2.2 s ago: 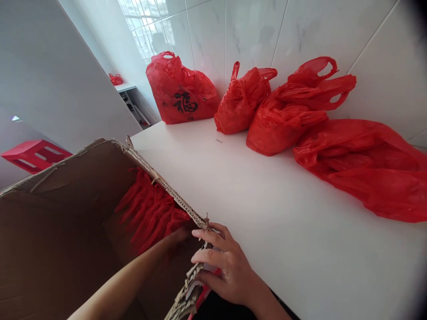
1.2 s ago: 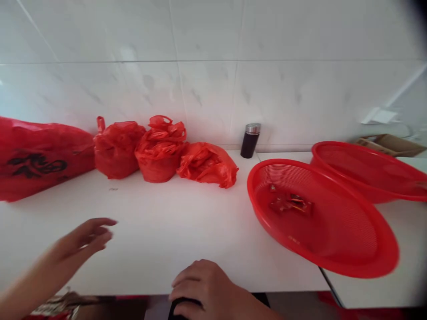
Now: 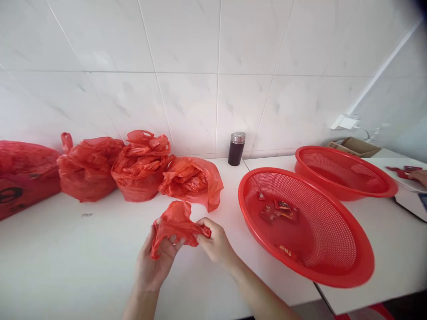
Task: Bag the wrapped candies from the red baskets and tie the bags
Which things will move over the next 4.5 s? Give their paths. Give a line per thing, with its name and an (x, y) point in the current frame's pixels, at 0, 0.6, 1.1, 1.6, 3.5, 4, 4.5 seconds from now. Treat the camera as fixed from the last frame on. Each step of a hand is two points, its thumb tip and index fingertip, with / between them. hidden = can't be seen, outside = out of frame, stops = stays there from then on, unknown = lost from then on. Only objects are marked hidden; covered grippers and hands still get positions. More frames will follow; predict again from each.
red plastic bag: (176, 228) (173, 253) (186, 261) (187, 260) hidden (240, 270) (243, 268)
bunch of wrapped candies: (278, 211) (278, 211) (278, 211) (278, 211) (281, 198) (273, 197) (275, 200)
left hand: (154, 226)/(159, 225) (130, 248)/(136, 248) (158, 263)/(157, 243) (148, 269)/(144, 267) unknown
right hand: (195, 238)/(192, 227) (225, 248)/(220, 239) (217, 247)/(212, 246) (230, 230)/(226, 230) (270, 200)/(267, 191) (279, 209)/(270, 195) (278, 212)/(267, 202)

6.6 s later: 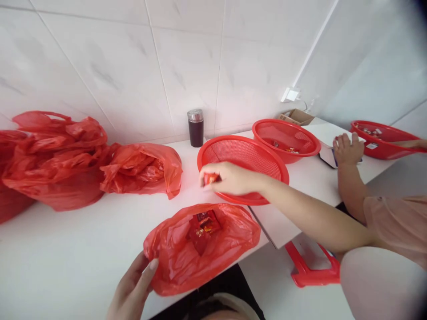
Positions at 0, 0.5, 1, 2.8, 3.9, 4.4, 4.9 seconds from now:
red plastic bag: (200, 246) (158, 266) hidden hidden hidden (124, 259) (157, 261)
bunch of wrapped candies: (204, 226) (182, 250) (171, 243) hidden hidden hidden hidden
left hand: (156, 258)/(158, 242) (72, 264)/(69, 278) outside (21, 155)/(72, 171) (120, 207)/(137, 195) (81, 256)/(100, 254) (152, 222)/(161, 210)
right hand: (215, 194)/(213, 190) (225, 248)/(226, 240) (237, 181)/(230, 194) unknown

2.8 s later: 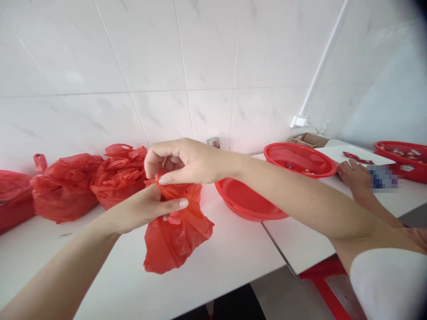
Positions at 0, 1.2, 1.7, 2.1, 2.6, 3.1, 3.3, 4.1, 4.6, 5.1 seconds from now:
red plastic bag: (175, 229) (175, 242) (182, 221) (187, 248) (190, 240) (188, 236) (186, 236) (150, 245) outside outside
left hand: (144, 165)/(155, 174) (169, 201)/(177, 195) (143, 232)/(149, 236) (180, 223)/(186, 216) (174, 230)/(184, 220) (167, 216)/(170, 229) (154, 230)/(145, 247) (142, 225)/(144, 226) unknown
right hand: (167, 179)/(157, 178) (177, 198)/(188, 205) (211, 184)/(214, 193) (193, 216)/(194, 218) (201, 212)/(201, 213) (211, 207)/(210, 208) (213, 206)/(213, 207) (209, 202)/(208, 209) (207, 229)/(208, 236) (188, 206)/(184, 209)

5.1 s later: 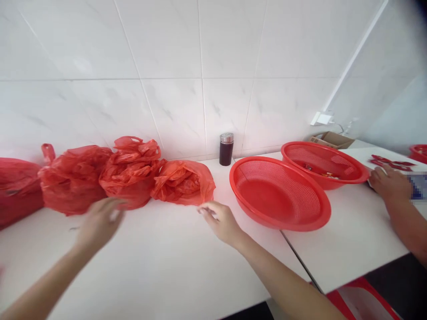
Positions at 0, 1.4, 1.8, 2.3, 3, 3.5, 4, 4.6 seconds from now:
red plastic bag: hidden (207, 212) (237, 182) (236, 240) (215, 239) (209, 256) (203, 248) (222, 252)
crumpled red plastic bag: hidden (203, 263) (172, 227) (191, 169) (195, 171) stops
right hand: (203, 209)/(198, 211) (216, 228)/(213, 215) (242, 197)/(236, 193) (247, 246)/(241, 243) (249, 242)/(242, 244) (224, 301)/(212, 289) (234, 268)/(223, 246) (250, 278)/(237, 237)

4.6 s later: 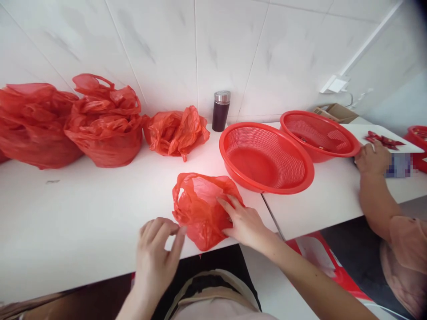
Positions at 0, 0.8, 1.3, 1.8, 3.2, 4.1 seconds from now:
red plastic bag: (204, 209) (195, 215) (207, 211) (224, 206) hidden (170, 213)
red plastic basket: (319, 135) (319, 135) (319, 135) hidden (250, 147) (189, 147)
bunch of wrapped candies: (315, 145) (315, 145) (315, 145) hidden (238, 175) (208, 174)
left hand: (184, 231)/(183, 238) (181, 225)/(185, 215) unknown
right hand: (226, 229)/(219, 198) (234, 206)/(225, 193) (339, 147)/(349, 141) unknown

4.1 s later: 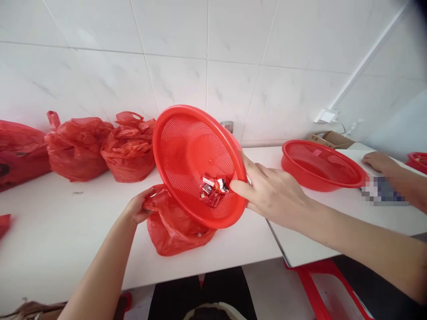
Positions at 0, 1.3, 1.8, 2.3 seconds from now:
red plastic bag: (177, 227) hidden (173, 221) (175, 218)
red plastic basket: (199, 166) (246, 168) (268, 176) (268, 176)
bunch of wrapped candies: (213, 189) hidden (175, 216) (175, 216)
right hand: (244, 183)/(239, 186) (292, 189)/(299, 185) (281, 212)/(294, 200) unknown

